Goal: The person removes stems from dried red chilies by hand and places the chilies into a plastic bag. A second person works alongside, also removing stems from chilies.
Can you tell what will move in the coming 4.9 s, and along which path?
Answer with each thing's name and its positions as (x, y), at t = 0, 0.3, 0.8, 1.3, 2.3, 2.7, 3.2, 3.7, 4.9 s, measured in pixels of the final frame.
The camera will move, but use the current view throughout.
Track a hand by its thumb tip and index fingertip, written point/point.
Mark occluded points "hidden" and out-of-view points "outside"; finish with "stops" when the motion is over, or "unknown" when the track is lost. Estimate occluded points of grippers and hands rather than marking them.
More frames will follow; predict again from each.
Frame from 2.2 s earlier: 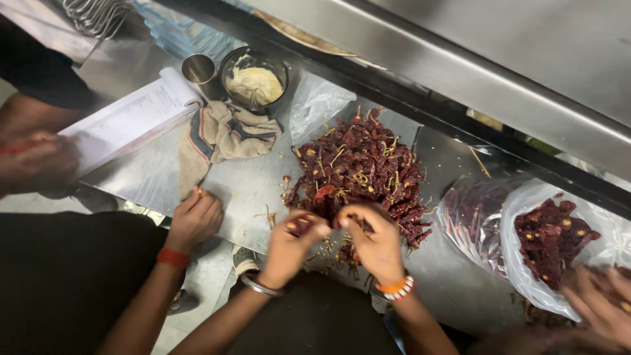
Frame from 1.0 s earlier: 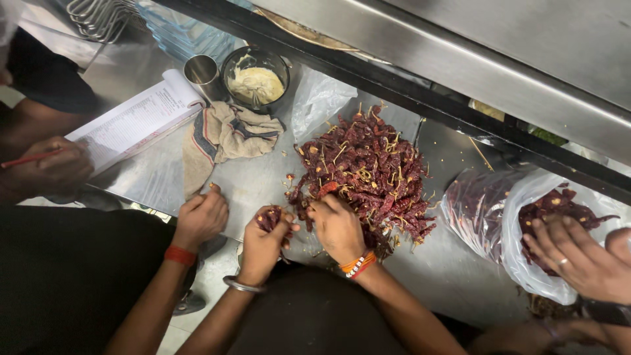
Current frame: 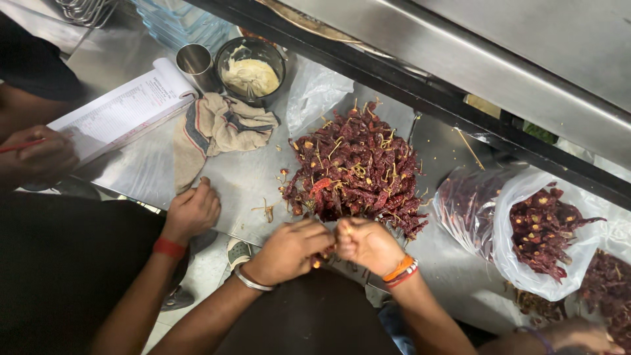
handful of dried red chilies: (320, 256) (288, 219) (290, 224) (300, 221) (301, 229) (289, 226) (270, 221) (307, 233) (274, 234)
bright red dried chili: (320, 185) (320, 185) (319, 194) (316, 215) (310, 228) hidden hidden hidden hidden
left hand: (314, 257)/(328, 245) (302, 215)/(305, 217) (301, 218)/(305, 214) (318, 223)/(314, 223) (318, 233)/(318, 231) (306, 222)/(309, 221) (285, 214)/(286, 207) (327, 240)/(324, 231) (291, 230)/(292, 221)
right hand: (344, 223)/(345, 230) (343, 202)/(345, 202) (333, 195)/(329, 184) (338, 231)/(329, 227) (339, 237)/(330, 231) (339, 233)/(332, 231) (308, 218)/(311, 203) (333, 234)/(333, 227) (313, 211)/(301, 199)

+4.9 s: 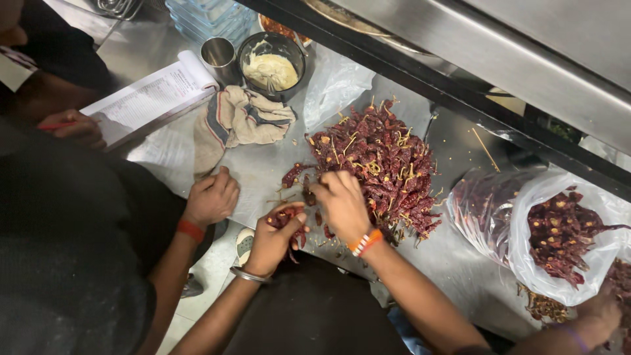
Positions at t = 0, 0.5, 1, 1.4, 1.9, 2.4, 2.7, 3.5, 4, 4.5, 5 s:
handful of dried red chilies: (286, 222) (311, 217) (325, 246) (322, 250) (299, 220) (337, 217) (340, 221) (338, 216) (347, 235) (348, 250) (333, 237)
left hand: (303, 218)/(305, 210) (325, 216)/(324, 214) (324, 247)/(334, 240) (316, 253)/(330, 238) (311, 208)/(311, 210) (354, 217)/(355, 219) (358, 225)/(358, 225) (356, 227)/(356, 215) (354, 240)/(352, 228) (353, 270)/(353, 265) (353, 244)/(348, 251)
right hand: (326, 200)/(313, 187) (340, 210)/(338, 205) (341, 240)/(338, 241) (345, 235)/(345, 241) (374, 192)/(379, 184) (367, 231)/(364, 228) (359, 236)/(361, 236) (371, 231)/(368, 229) (364, 237)/(363, 230) (366, 262)/(366, 268) (360, 247)/(357, 234)

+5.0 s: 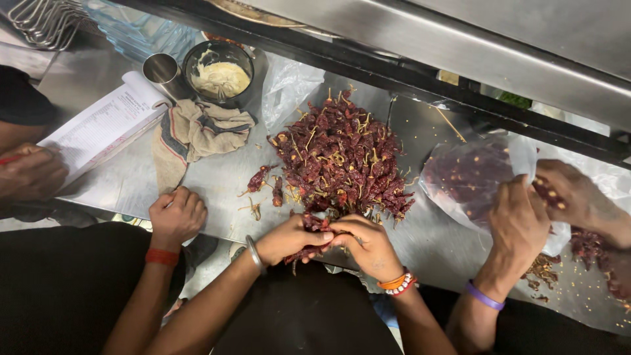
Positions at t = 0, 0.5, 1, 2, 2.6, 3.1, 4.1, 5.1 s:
handful of dried red chilies: (312, 234) (310, 230) (333, 236) (324, 221) (316, 220) (320, 226) (317, 221) (500, 250)
left hand: (331, 237)/(328, 244) (327, 240)/(326, 241) (332, 246)/(333, 238) (337, 233)/(335, 228) (335, 226)/(333, 220) (335, 241)/(336, 230) (331, 225)/(327, 225) (495, 248)/(541, 229)
right hand: (339, 239)/(334, 226) (346, 236)/(336, 229) (347, 231)/(343, 233) (343, 229)/(339, 223) (350, 224)/(346, 214) (343, 237)/(341, 241) (346, 227)/(334, 217) (374, 227)/(387, 206)

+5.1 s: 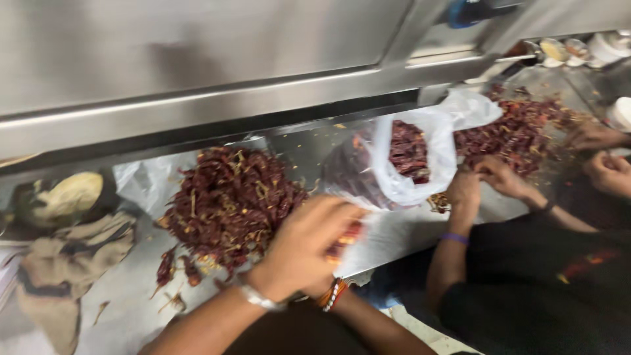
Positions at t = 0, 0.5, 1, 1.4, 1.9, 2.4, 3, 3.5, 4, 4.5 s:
handful of dried red chilies: (344, 240) (422, 159) hidden hidden hidden hidden hidden hidden hidden hidden
handful of dried red chilies: hidden hidden (165, 268) (143, 275) (202, 272) (220, 300) (185, 273) (202, 276) (218, 288) (231, 287)
left hand: (345, 238)/(357, 209) (429, 189)/(422, 135) (174, 257)/(168, 250) (146, 271)/(136, 268) (219, 275)/(207, 280) (237, 296)/(239, 300) (193, 276)/(177, 274) (218, 269)/(218, 266) (234, 285)/(237, 289) (253, 297)/(248, 298)
right hand: (277, 263)/(278, 238) (323, 271)/(320, 267) (290, 267)/(286, 262) (226, 276)/(222, 270) (224, 281)/(224, 272) (258, 289)/(257, 296) (222, 263)/(220, 251) (219, 275)/(217, 266) (248, 289)/(238, 293) (263, 297)/(263, 298)

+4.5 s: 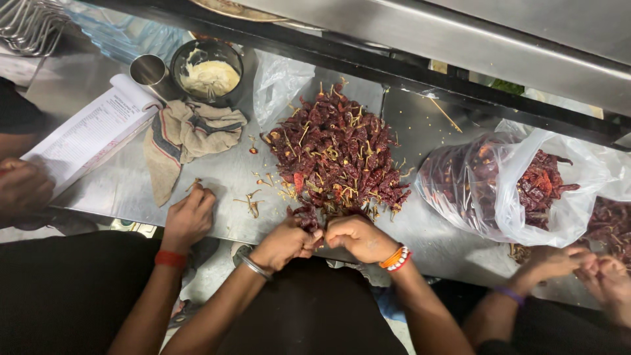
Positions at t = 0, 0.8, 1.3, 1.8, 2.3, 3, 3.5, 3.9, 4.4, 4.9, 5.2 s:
handful of dried red chilies: (306, 219) (316, 199) (319, 202) (317, 212) (300, 202) (319, 200) (304, 196) (309, 205) (327, 226) (331, 240) (304, 211)
left hand: (321, 238)/(317, 236) (333, 202)/(328, 206) (330, 203)/(328, 211) (328, 215)/(326, 221) (298, 203)/(299, 185) (328, 205)/(323, 189) (316, 199)/(316, 196) (328, 206)/(323, 209) (326, 233)/(329, 223) (325, 246)/(330, 242) (319, 210)/(318, 208)
right hand: (333, 243)/(333, 244) (339, 207)/(338, 195) (334, 217)/(333, 216) (348, 231)/(332, 232) (357, 177)/(365, 169) (365, 202)/(369, 196) (338, 204)/(342, 197) (345, 207)/(345, 200) (340, 222)/(337, 223) (345, 223)/(340, 225) (348, 208)/(360, 208)

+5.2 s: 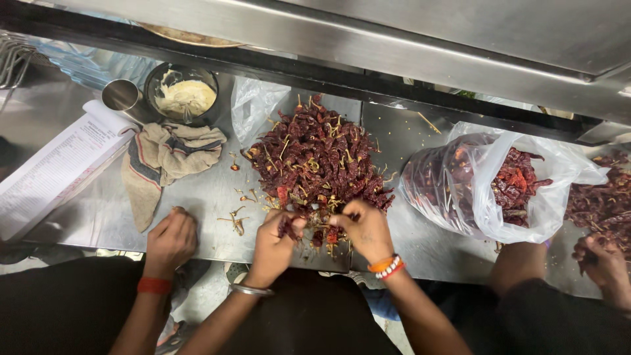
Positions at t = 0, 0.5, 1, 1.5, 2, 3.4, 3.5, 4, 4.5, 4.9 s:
handful of dried red chilies: (289, 227) (286, 216) (327, 217) (330, 233) (276, 216) (308, 234) (306, 235) (294, 226) (313, 222) (319, 228)
left hand: (303, 224)/(302, 223) (311, 215)/(298, 226) (346, 220)/(346, 210) (316, 228)/(331, 213) (288, 207)/(292, 204) (323, 241)/(322, 247) (322, 242)/(320, 246) (307, 231)/(311, 225) (329, 224)/(327, 225) (334, 234)/(333, 232)
right hand: (332, 220)/(344, 219) (363, 178)/(367, 172) (352, 215)/(351, 210) (348, 204)/(346, 211) (347, 213)/(348, 205) (331, 249)/(326, 250) (328, 254)/(324, 258) (358, 205)/(350, 190) (353, 219)/(360, 209) (345, 236)/(344, 224)

